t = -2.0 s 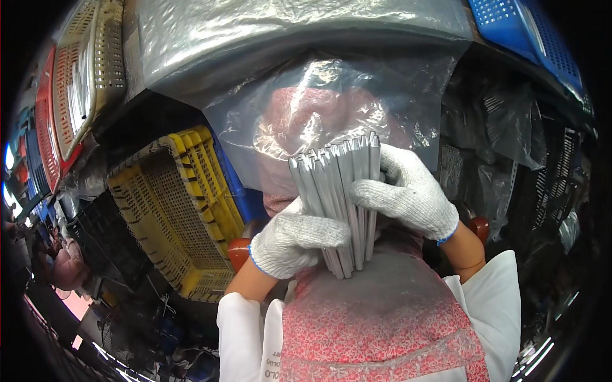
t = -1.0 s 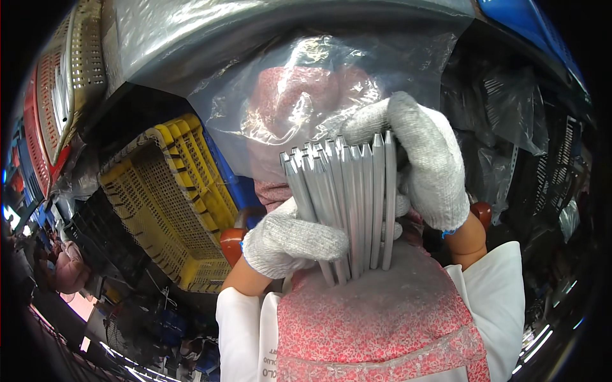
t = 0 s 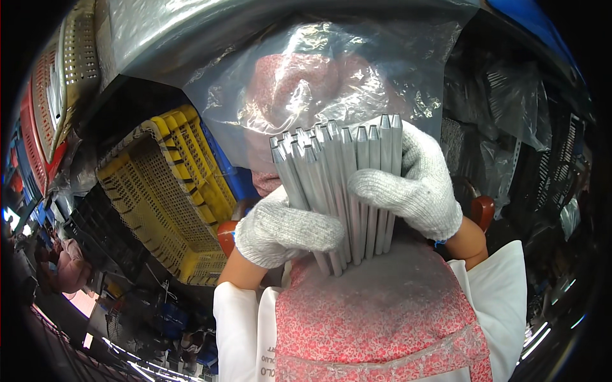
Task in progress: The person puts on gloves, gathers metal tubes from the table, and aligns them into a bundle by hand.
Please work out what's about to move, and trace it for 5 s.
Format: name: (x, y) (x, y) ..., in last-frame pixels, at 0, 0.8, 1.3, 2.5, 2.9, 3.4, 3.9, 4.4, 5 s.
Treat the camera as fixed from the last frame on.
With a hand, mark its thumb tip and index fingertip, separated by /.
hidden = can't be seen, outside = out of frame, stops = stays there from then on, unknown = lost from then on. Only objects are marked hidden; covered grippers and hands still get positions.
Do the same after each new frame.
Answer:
bundle of silver metal tubes: (341, 191) (338, 188) (335, 181) (340, 176) (339, 173) (342, 173) (347, 173) (351, 177) (366, 185)
left hand: (307, 227)/(338, 182) (300, 217)/(328, 184) (298, 208)/(324, 181) (296, 197)/(322, 162) (317, 207)/(334, 161) (295, 188)/(324, 165) (324, 184)/(340, 152) (354, 204)/(347, 167) (372, 209)/(369, 188)
right hand: (353, 179)/(348, 140) (346, 188)/(346, 131) (352, 193)/(369, 114) (352, 194)/(395, 98) (342, 197)/(398, 92) (352, 187)/(403, 93) (354, 190)/(395, 97) (358, 198)/(357, 142) (392, 145)/(373, 136)

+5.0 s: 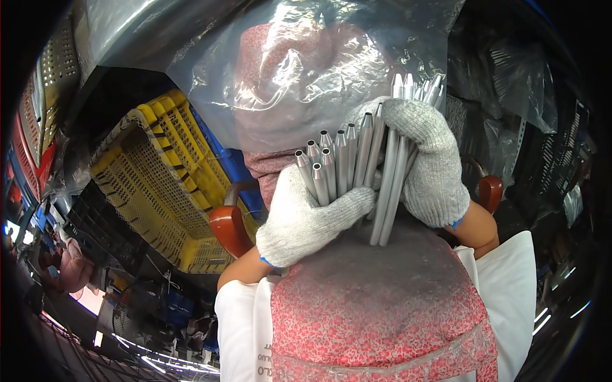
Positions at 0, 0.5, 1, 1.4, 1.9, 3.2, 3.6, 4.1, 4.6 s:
bundle of silver metal tubes: (365, 162) (359, 161) (348, 147) (350, 146) (350, 145) (360, 143) (360, 142) (369, 141) (351, 129)
left hand: (373, 190)/(369, 166) (368, 187)/(363, 159) (344, 181)/(347, 142) (341, 179)/(343, 140) (353, 187)/(351, 139) (349, 179)/(345, 130) (352, 175)/(343, 124) (347, 173)/(334, 123) (366, 169)/(353, 97)
right hand: (393, 116)/(371, 107) (377, 133)/(358, 122) (344, 157)/(370, 73) (350, 156)/(380, 68) (345, 152)/(380, 65) (346, 154)/(382, 62) (345, 157)/(381, 64) (354, 147)/(377, 72) (329, 131)/(346, 71)

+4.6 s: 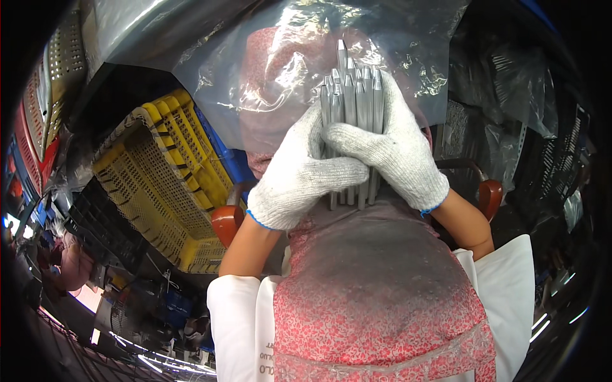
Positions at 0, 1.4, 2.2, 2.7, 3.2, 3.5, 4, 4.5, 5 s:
bundle of silver metal tubes: (352, 132) (324, 137) (326, 133) (328, 133) (331, 130) (333, 130) (335, 125) (336, 119) (342, 115)
left hand: (367, 171)/(354, 101) (223, 149)/(287, 110) (225, 144)/(279, 112) (233, 141)/(281, 114) (232, 138)/(282, 108) (240, 137)/(301, 106) (242, 134)/(291, 103) (235, 128)/(287, 94) (228, 125)/(307, 82)
right hand: (331, 133)/(348, 75) (354, 134)/(332, 76) (352, 129)/(334, 81) (347, 137)/(334, 86) (342, 135)/(367, 55) (352, 135)/(371, 56) (348, 138)/(386, 44) (345, 129)/(393, 39) (332, 146)/(388, 40)

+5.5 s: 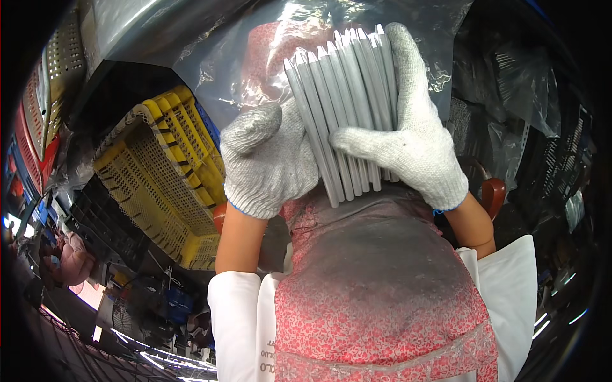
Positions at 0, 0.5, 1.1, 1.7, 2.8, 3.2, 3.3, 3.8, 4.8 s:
bundle of silver metal tubes: (348, 113) (358, 108) (349, 110) (352, 146) (314, 120) (316, 118) (316, 117) (321, 114) (332, 107)
left hand: (236, 115)/(314, 77) (237, 108)/(326, 81) (280, 128)/(322, 87) (372, 172)/(379, 132) (209, 116)/(260, 82) (213, 113)/(259, 79) (216, 110)/(263, 76) (221, 106)/(255, 81) (225, 104)/(280, 63)
right hand: (339, 136)/(395, 32) (349, 124)/(395, 34) (339, 127)/(371, 45) (350, 96)/(331, 34) (363, 118)/(344, 76) (342, 126)/(334, 79) (333, 130)/(329, 77) (338, 123)/(350, 62) (345, 120)/(378, 35)

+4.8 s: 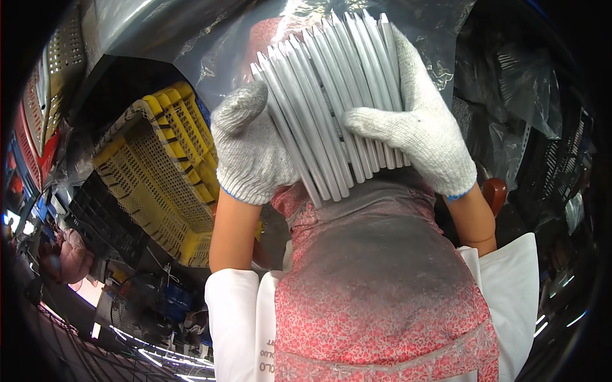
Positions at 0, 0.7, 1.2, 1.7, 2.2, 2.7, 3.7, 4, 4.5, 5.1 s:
bundle of silver metal tubes: (335, 103) (338, 99) (348, 92) (356, 89) (345, 96) (354, 154) (314, 110) (321, 107) (323, 104) (336, 97)
left hand: (227, 98)/(282, 58) (204, 92)/(299, 46) (210, 89)/(308, 60) (211, 88)/(318, 57) (318, 107)/(342, 75) (353, 170)/(378, 129) (194, 112)/(239, 77) (214, 104)/(250, 77) (206, 98)/(265, 61) (202, 94)/(264, 42)
right hand: (347, 116)/(380, 32) (330, 75)/(431, 6) (349, 111)/(382, 29) (363, 97)/(364, 39) (338, 93)/(358, 49) (372, 76)/(316, 53) (353, 88)/(337, 72) (356, 95)/(343, 71) (340, 101)/(348, 37) (360, 91)/(378, 28)

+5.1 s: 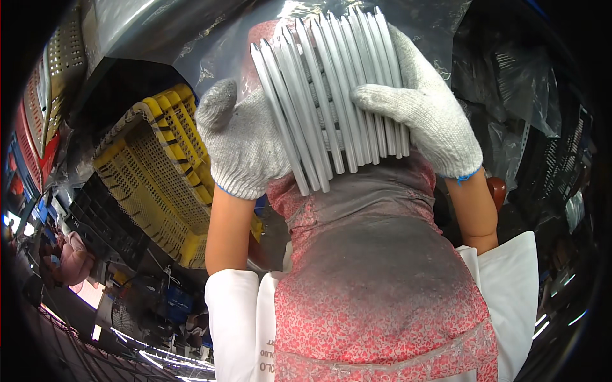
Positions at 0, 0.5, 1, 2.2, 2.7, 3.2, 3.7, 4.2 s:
bundle of silver metal tubes: (334, 97) (338, 94) (334, 97) (344, 91) (356, 88) (348, 81) (342, 73) (351, 78)
left hand: (202, 95)/(262, 43) (203, 91)/(268, 35) (230, 80)/(283, 44) (199, 86)/(292, 50) (197, 83)/(312, 55) (238, 76)/(302, 53) (304, 74)/(324, 49) (296, 76)/(323, 54)
right hand: (357, 91)/(376, 29) (352, 93)/(372, 26) (345, 82)/(363, 27) (329, 104)/(390, 12) (365, 87)/(377, 29) (322, 115)/(360, 16) (320, 111)/outside (328, 106)/outside

